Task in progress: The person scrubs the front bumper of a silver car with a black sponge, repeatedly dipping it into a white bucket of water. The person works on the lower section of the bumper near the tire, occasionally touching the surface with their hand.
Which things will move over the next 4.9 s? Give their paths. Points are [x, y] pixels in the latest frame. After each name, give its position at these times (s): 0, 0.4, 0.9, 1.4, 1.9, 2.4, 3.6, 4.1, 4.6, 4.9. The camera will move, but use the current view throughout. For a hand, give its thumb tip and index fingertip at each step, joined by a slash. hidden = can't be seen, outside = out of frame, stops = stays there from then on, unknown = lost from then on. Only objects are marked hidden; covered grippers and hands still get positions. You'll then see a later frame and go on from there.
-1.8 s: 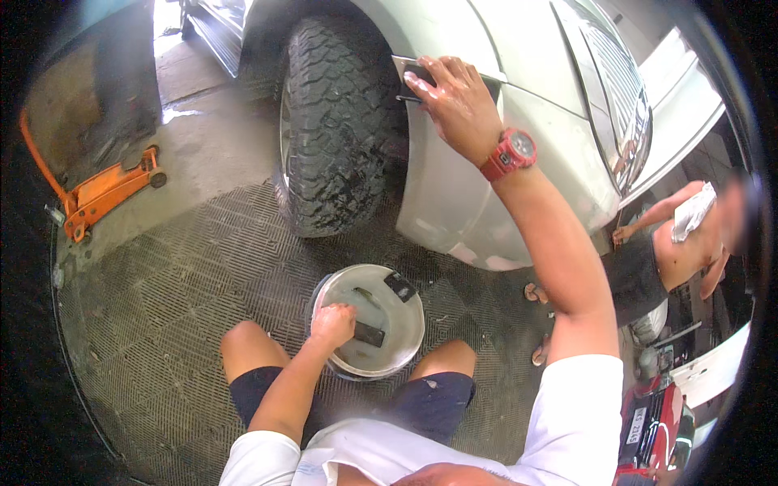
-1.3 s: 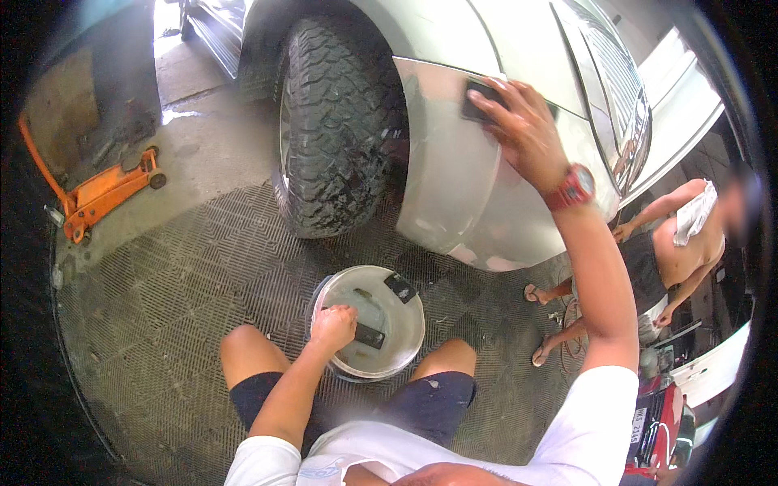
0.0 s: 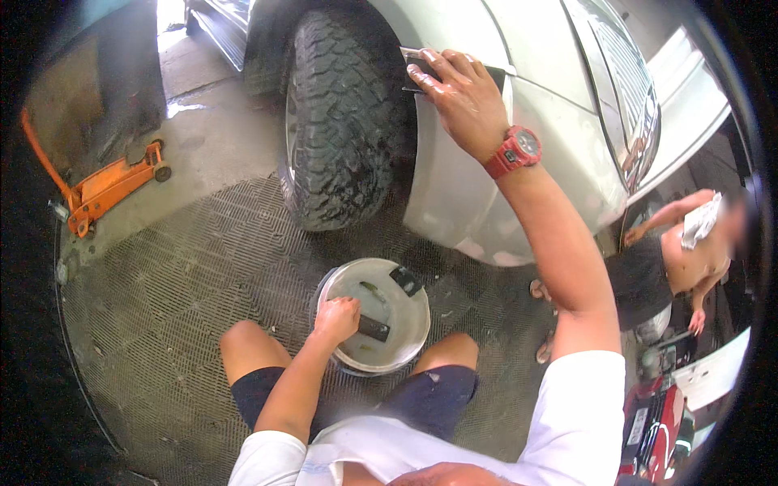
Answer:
black sanding sponge block: [450, 77] [453, 95] [470, 99] [448, 75] [382, 165] [363, 298] [355, 297] [353, 293] [369, 278] [454, 201]
worn sandpaper sheet: [455, 75] [458, 94] [475, 98] [452, 75] [385, 165] [365, 299] [357, 295] [356, 289] [372, 273] [461, 201]
left hand: [357, 310]/[353, 310] [354, 308]/[351, 306] [355, 307]/[353, 306] [354, 309]/[351, 307] [346, 303]/[343, 299] [366, 307]/[352, 296] [359, 306]/[353, 280] [365, 305]/[352, 280] [372, 271]/[354, 265] [450, 165]/[405, 187]
right hand: [447, 99]/[420, 75] [446, 111]/[423, 87] [460, 119]/[434, 92] [459, 97]/[428, 73] [379, 180]/[366, 149] [383, 293]/[370, 293] [389, 284]/[380, 282] [352, 297]/[345, 303] [390, 265]/[381, 276] [555, 62]/[522, 39]

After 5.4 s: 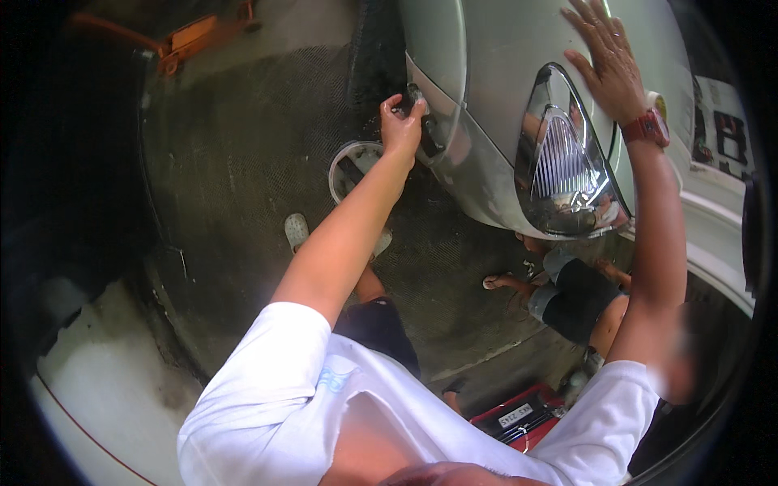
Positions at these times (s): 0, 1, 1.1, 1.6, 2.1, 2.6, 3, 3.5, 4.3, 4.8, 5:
black sanding sponge block: [421, 119] [400, 93] [399, 92] [413, 101] [427, 105] [407, 93] [422, 102] [419, 104] [398, 97] [407, 101] [434, 119]
worn sandpaper sheet: [427, 122] hidden hidden hidden [435, 108] [433, 106] [431, 104] [428, 105] [416, 99] [408, 94] [437, 116]
left hand: [422, 102]/[397, 98] [412, 80]/[397, 87] [403, 74]/[390, 82] [422, 86]/[403, 93] [430, 88]/[410, 91] [416, 78]/[398, 85] [426, 86]/[406, 91] [424, 89]/[405, 93] [408, 94]/[393, 87] [423, 103]/[402, 89] [435, 117]/[414, 97]

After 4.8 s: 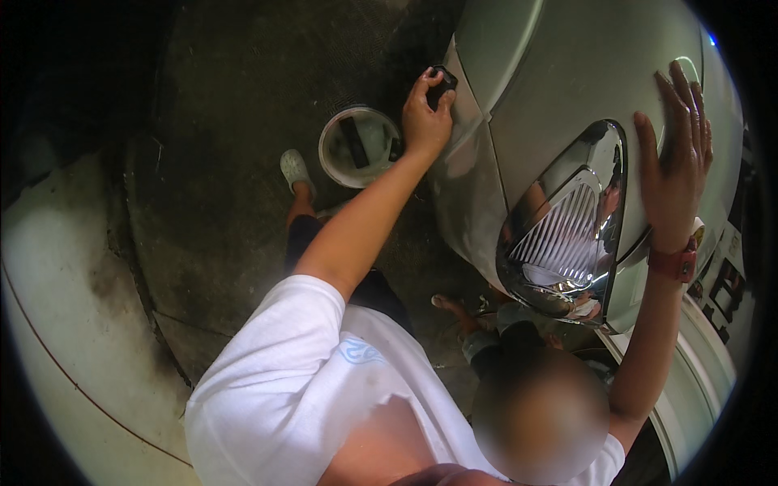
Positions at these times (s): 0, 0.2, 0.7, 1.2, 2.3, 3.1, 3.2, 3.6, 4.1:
black sanding sponge block: [439, 91] [457, 123] [439, 72] [459, 107] [451, 120] [452, 106] [461, 130] [461, 126] [434, 73]
worn sandpaper sheet: [444, 85] [462, 122] [446, 66] [467, 114] [459, 117] [457, 101] [466, 126] [466, 122] hidden
left hand: [455, 101]/[440, 77] [459, 122]/[448, 91] [453, 75]/[437, 66] [467, 86]/[445, 86] [459, 105]/[443, 96] [465, 119]/[457, 101] [468, 132]/[463, 113] [467, 125]/[456, 102] [454, 64]/[437, 67]

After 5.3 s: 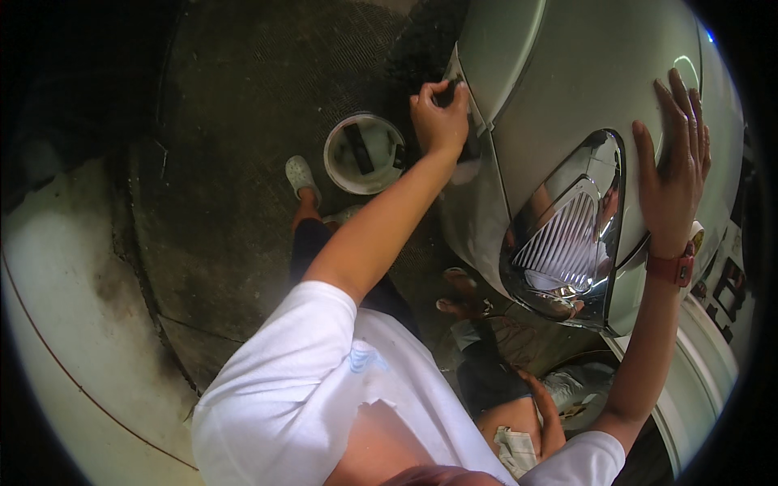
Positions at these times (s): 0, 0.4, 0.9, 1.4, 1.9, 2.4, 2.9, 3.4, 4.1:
black sanding sponge block: [451, 103] [455, 116] [418, 89] [334, 176] [315, 208] [289, 236] [344, 336] [361, 364] [357, 343]
worn sandpaper sheet: [461, 114] [464, 125] [411, 136] [345, 154] [322, 213] [307, 243] [362, 350] [391, 392] [368, 333]
left hand: [464, 80]/[445, 82] [460, 95]/[442, 93] [430, 76]/[420, 76] [327, 136]/[371, 140] [317, 231]/[343, 195] [296, 257]/[334, 221] [340, 350]/[375, 320] [379, 358]/[391, 351] [370, 348]/[375, 320]

